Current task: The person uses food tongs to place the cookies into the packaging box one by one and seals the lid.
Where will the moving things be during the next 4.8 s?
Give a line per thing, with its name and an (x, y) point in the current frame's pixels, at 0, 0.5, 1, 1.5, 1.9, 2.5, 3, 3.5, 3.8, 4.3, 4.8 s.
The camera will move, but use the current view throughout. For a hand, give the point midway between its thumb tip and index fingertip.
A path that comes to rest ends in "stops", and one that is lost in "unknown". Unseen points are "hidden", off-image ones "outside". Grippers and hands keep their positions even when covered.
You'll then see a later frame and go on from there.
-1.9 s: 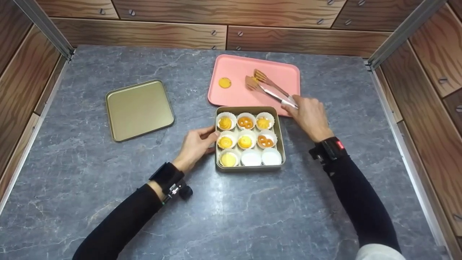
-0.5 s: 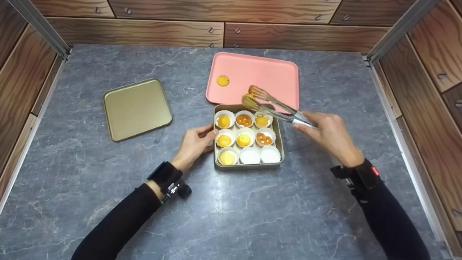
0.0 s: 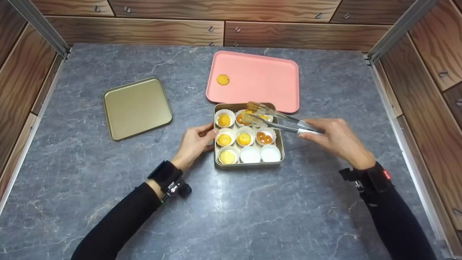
metal food tongs with white handles: (295, 125) (297, 133) (300, 139) (301, 146) (299, 147) (297, 146) (293, 138) (286, 112) (279, 99) (269, 89) (258, 84)
round orange cookie: (248, 113) (247, 126) (249, 139) (250, 151) (251, 154) (249, 154) stops
right hand: (306, 133) (309, 139) (312, 144) (312, 150) (310, 152) (308, 152) (304, 144) (295, 120) (287, 110) (280, 104) (269, 98)

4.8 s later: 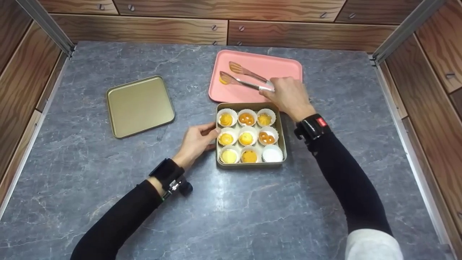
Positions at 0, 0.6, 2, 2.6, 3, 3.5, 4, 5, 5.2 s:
metal food tongs with white handles: (261, 84) (259, 85) (279, 94) (286, 104) (292, 114) (303, 123) (315, 132) (326, 142) (327, 143)
round orange cookie: (224, 79) (227, 77) (242, 76) (243, 85) (246, 95) (253, 110) (261, 125) (270, 145) (271, 146)
right hand: (272, 98) (269, 99) (289, 109) (295, 116) (301, 123) (312, 132) (326, 138) (336, 147) (337, 148)

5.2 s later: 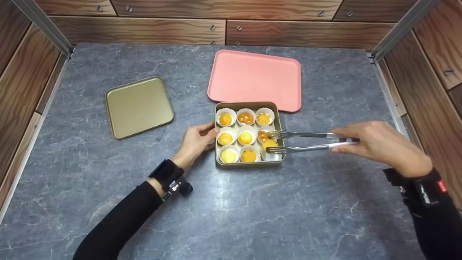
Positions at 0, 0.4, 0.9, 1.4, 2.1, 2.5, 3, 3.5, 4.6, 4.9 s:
metal food tongs with white handles: (326, 141) (326, 142) (320, 141) (317, 142) (318, 125) (324, 117) (341, 110) (340, 116) (341, 122) (342, 122)
right hand: (336, 146) (336, 147) (330, 148) (327, 149) (326, 133) (331, 124) (347, 119) (344, 125) (345, 135) (347, 127)

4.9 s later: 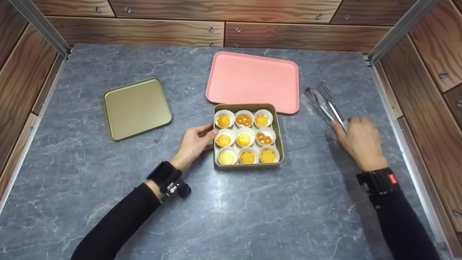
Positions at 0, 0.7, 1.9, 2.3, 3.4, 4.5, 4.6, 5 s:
square gold tin lid: (137, 109) (137, 109) (138, 109) (147, 99) (221, 84) (252, 124) (252, 123) (252, 115)
left hand: (222, 131) (163, 109) (120, 114) (131, 108) (196, 99) (232, 133) (231, 132) (216, 108)
right hand: (345, 129) (313, 123) (307, 129) (306, 129) (291, 112) (284, 112) (285, 111) (288, 110)

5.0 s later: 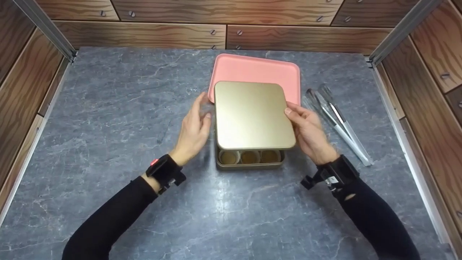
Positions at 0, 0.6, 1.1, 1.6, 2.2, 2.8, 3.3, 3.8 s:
square gold tin lid: (253, 116) (250, 125) (250, 129) (250, 132) (249, 133) (249, 136) (248, 132) (249, 132)
left hand: (218, 109) (223, 124) (226, 128) (227, 130) (225, 134) (227, 143) (226, 138) (227, 142)
right hand: (289, 111) (285, 120) (283, 123) (283, 125) (283, 127) (280, 147) (279, 147) (279, 142)

